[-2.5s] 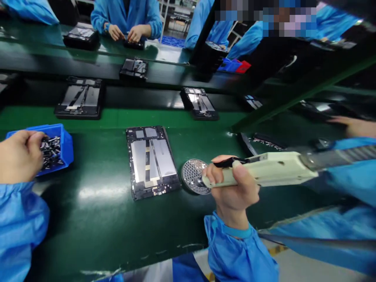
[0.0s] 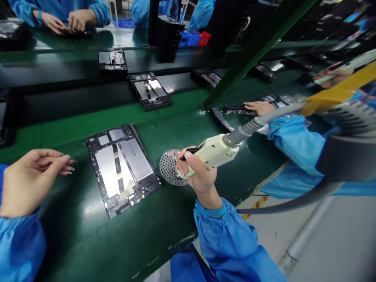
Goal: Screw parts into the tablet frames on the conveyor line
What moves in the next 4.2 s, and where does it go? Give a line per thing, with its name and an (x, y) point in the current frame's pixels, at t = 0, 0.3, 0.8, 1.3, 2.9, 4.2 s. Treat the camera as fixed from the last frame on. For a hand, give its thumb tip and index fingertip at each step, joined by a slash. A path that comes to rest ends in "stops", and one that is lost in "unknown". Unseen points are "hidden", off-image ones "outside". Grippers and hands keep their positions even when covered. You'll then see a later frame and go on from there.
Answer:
cream electric screwdriver: (210, 154) (212, 156) (168, 126) (73, 100) (117, 83) (218, 143)
open black tablet frame: (122, 168) (122, 168) (122, 168) (122, 168) (127, 160) (25, 120)
open black tablet frame: (150, 90) (150, 90) (150, 90) (150, 90) (150, 90) (111, 94)
small metal bracket: hidden (83, 146) (92, 141) (97, 142) hidden hidden
right hand: (183, 152)/(182, 158) (188, 155)/(181, 155) (142, 130)/(134, 135) (42, 103)/(57, 115) (82, 70)/(82, 85) (196, 140)/(191, 147)

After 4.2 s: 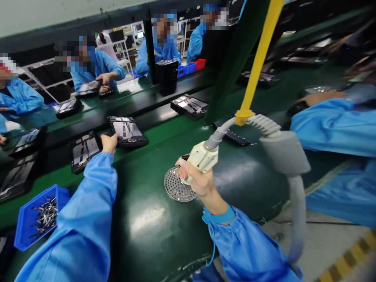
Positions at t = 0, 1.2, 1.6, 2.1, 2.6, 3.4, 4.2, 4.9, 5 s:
cream electric screwdriver: (200, 160) (192, 163) (135, 193) (118, 199) (115, 206) (198, 171) (188, 175) (101, 147) (94, 146)
open black tablet frame: (127, 131) (130, 192) stops
small metal bracket: hidden hidden hidden (68, 194) (134, 186) (120, 176) (109, 168) (118, 167) (118, 167)
left hand: (119, 134)/(111, 132) (68, 203)/(63, 210) (66, 207)/(63, 206) (67, 197)/(68, 197) (136, 190)/(131, 195) (120, 179)/(118, 173) (108, 167)/(108, 168) (114, 167)/(116, 167) (115, 167)/(116, 167)
right hand: (177, 160)/(182, 165) (174, 163)/(176, 167) (123, 197)/(125, 194) (109, 204)/(114, 203) (105, 214)/(111, 212) (178, 169)/(177, 172) (174, 170)/(171, 171) (86, 152)/(95, 157) (81, 151)/(88, 155)

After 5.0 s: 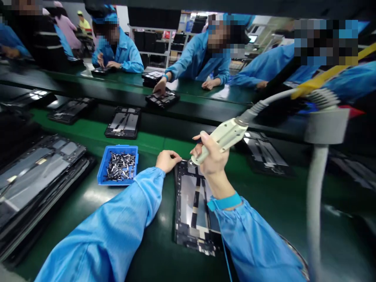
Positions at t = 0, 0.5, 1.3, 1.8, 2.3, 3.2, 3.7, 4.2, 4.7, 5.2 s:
cream electric screwdriver: (222, 138) (209, 135) (264, 144) hidden outside outside outside outside hidden outside
open black tablet frame: (197, 207) (197, 207) (197, 207) (193, 189) (176, 124) (159, 123) stops
open black tablet frame: (264, 152) (264, 152) (264, 152) (264, 152) (264, 152) (264, 152) (264, 152) (234, 142) (204, 218) (204, 218)
left hand: (180, 159)/(180, 159) (180, 158)/(181, 159) (177, 155)/(177, 158) (199, 227)/(210, 214) (181, 144)/(181, 136) (201, 169)/(198, 167) (218, 142)/(209, 145) (214, 132)/(201, 126) (176, 219)/(173, 205) (140, 168)/(124, 168)
right hand: (200, 133)/(196, 140) (192, 128)/(189, 137) (237, 128)/(218, 135) outside outside/(372, 271) (360, 252)/(341, 266) outside/(363, 266) outside outside outside/(257, 270)

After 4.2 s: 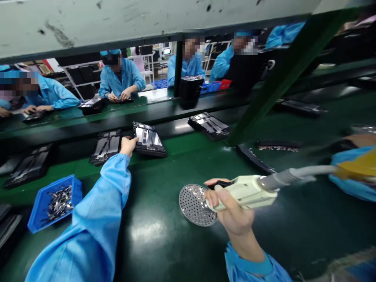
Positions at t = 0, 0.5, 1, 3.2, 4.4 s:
cream electric screwdriver: (244, 193) (172, 227) (156, 226) (218, 195) (118, 154)
open black tablet frame: (149, 139) (143, 209) stops
left hand: (141, 137)/(134, 136) (124, 223)/(126, 212) (91, 196)/(78, 204) unknown
right hand: (214, 184)/(209, 184) (150, 230)/(148, 221) (147, 228)/(142, 224) (204, 192)/(196, 190) (106, 154)/(110, 161)

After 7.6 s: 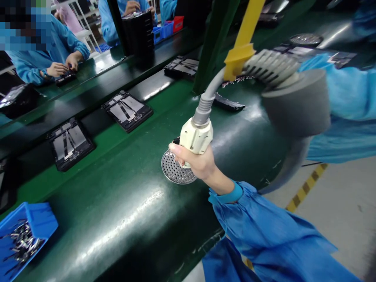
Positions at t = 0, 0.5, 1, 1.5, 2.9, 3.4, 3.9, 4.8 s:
cream electric screwdriver: (196, 139) (204, 142) (214, 146) (156, 204) (210, 161) (204, 149) (196, 150) (57, 155)
open black tablet frame: (128, 110) (128, 110) (128, 147) (128, 195) (130, 199) stops
small metal bracket: hidden hidden hidden hidden hidden hidden (80, 181) (106, 172)

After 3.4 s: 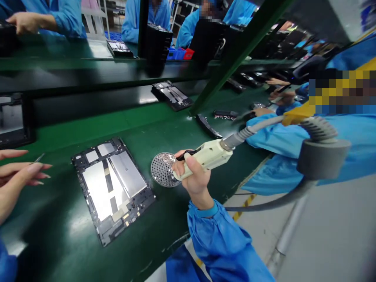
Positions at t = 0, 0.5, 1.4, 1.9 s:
cream electric screwdriver: (206, 157) (199, 157) (64, 118) (58, 126)
small metal bracket: hidden (57, 159) (87, 158) (87, 157)
right hand: (185, 154)/(177, 159) (180, 156)/(175, 160) (25, 127)/(52, 139) (28, 131)/(45, 140)

